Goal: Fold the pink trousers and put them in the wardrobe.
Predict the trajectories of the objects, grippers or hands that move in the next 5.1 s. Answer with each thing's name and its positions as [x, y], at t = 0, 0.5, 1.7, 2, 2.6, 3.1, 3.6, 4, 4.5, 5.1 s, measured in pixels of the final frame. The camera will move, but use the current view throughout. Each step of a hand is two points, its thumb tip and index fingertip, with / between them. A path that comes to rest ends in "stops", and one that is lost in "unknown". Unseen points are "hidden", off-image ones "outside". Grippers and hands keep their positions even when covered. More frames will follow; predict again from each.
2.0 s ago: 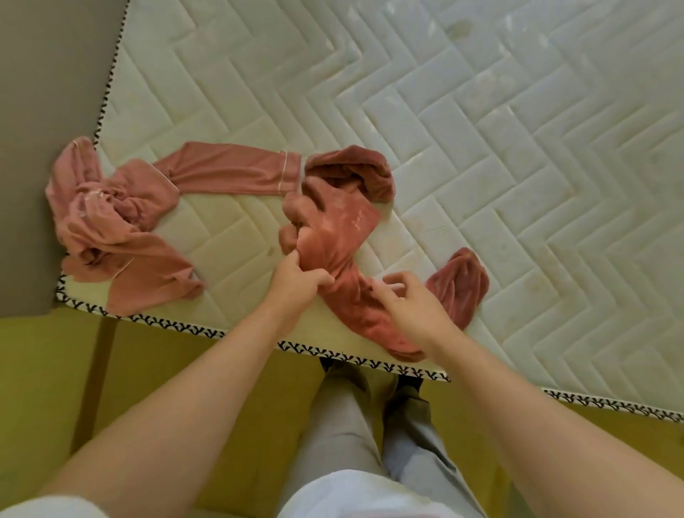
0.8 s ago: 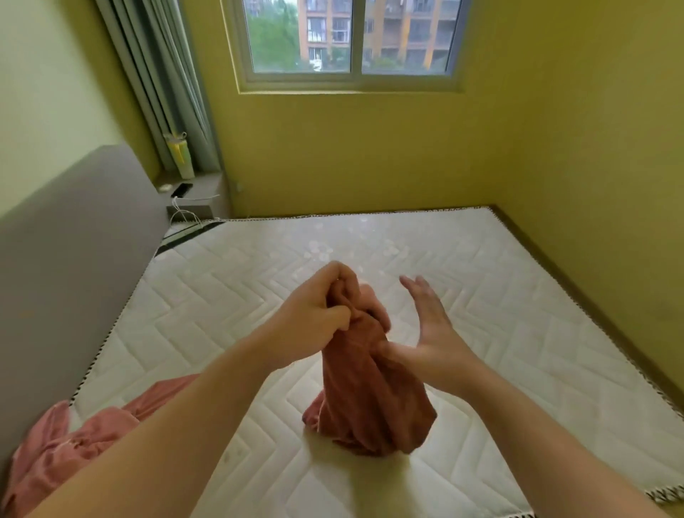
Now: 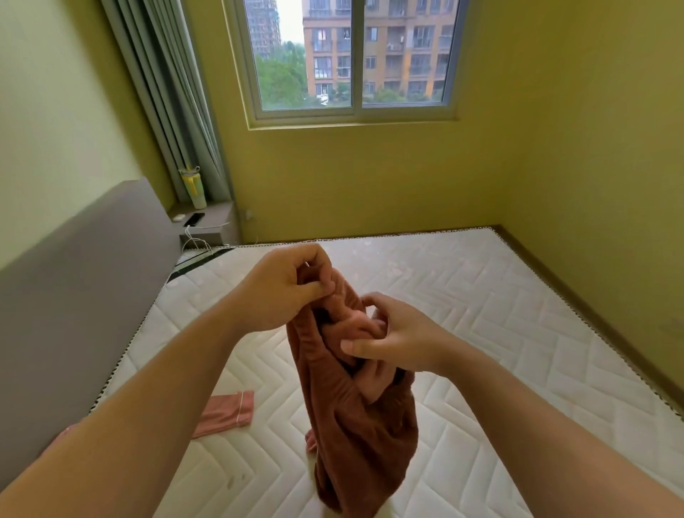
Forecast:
pink fleece trousers: [358, 401] [358, 378] [352, 336] [380, 327] [619, 303] outside outside outside hidden hidden
left hand: [327, 288]/[326, 284] [294, 294]/[331, 261] [289, 245]/[304, 202] [311, 247]/[335, 192] [682, 132]/outside outside unknown
right hand: [341, 344]/[345, 315] [401, 240]/[398, 233] [453, 260]/[425, 206] [485, 244]/[461, 181] outside outside unknown

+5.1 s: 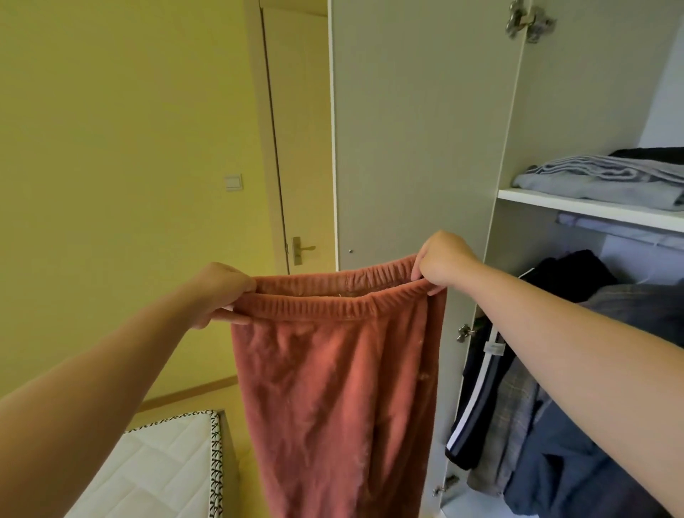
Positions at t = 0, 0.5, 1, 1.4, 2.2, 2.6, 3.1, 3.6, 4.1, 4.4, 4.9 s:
pink fleece trousers: [342, 395] [349, 404] [356, 409] [344, 416] [339, 432] [355, 484] [371, 494] [279, 476] [251, 437] [261, 411] [229, 335]
left hand: [249, 293]/[252, 295] [242, 288]/[259, 294] [223, 299]/[258, 300] [204, 309]/[238, 306] [192, 306]/[220, 279] [289, 281]/[301, 251] [335, 295]/[350, 286] [263, 287]/[258, 282] [194, 284]/[211, 270] [178, 284]/[194, 269] [179, 284]/[209, 271]
right hand: [425, 278]/[412, 283] [429, 278]/[417, 284] [436, 281]/[431, 284] [433, 280]/[427, 281] [470, 285]/[439, 250] [392, 267]/[378, 252] [357, 278]/[350, 277] [366, 417]/[332, 369] [267, 290]/[277, 274] [226, 285]/[230, 264] [236, 274]/[230, 269]

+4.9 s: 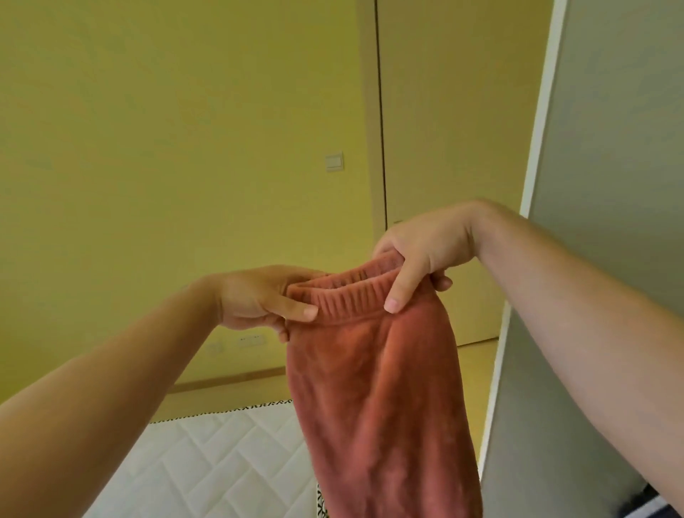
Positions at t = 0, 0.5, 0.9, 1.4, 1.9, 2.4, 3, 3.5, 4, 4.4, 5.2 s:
pink fleece trousers: [383, 401] [320, 281] [242, 266] outside outside outside outside outside outside outside outside
left hand: [313, 318]/[344, 295] [248, 187]/[251, 169] [170, 233]/[176, 206] outside unknown
right hand: [391, 311]/[378, 299] [290, 179]/[297, 169] [220, 227]/[233, 207] outside unknown

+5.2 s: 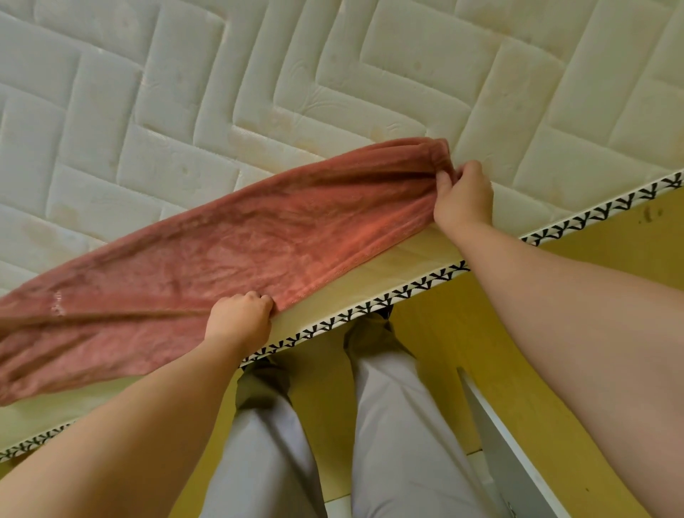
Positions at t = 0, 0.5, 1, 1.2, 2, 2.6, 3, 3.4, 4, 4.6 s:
pink fleece trousers: [246, 262] [238, 249] [273, 216] [255, 238] [126, 299] [104, 323] [115, 314] [103, 316] [136, 300] [72, 278]
left hand: [268, 308]/[264, 304] [346, 254]/[318, 189] [388, 189]/[342, 142] [339, 201]/[334, 216] outside/[51, 277] outside outside [67, 306]/[49, 282] [135, 289]/[107, 271] [93, 292]/[95, 279]
right hand: [444, 172]/[452, 177] [419, 131]/[437, 159] [460, 66]/[474, 86] [434, 65]/[459, 82] outside/[39, 273] [17, 358]/outside [40, 339]/[34, 321] [159, 245]/[204, 235] [180, 243]/[204, 242] [11, 325]/[33, 263]

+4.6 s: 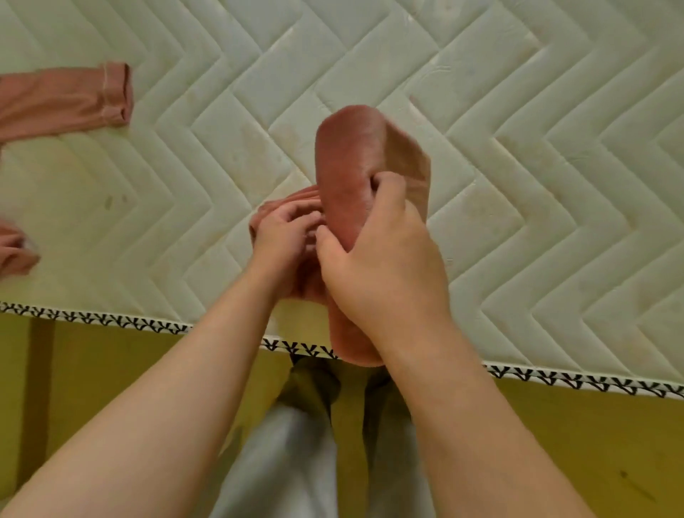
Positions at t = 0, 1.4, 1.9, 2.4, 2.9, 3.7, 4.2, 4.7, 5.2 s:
pink fleece trousers: [347, 203] [325, 288] hidden hidden hidden hidden hidden hidden hidden
left hand: [320, 222]/[327, 211] [309, 250]/[306, 203] unknown
right hand: [321, 222]/[372, 175] [333, 359]/[405, 380] unknown

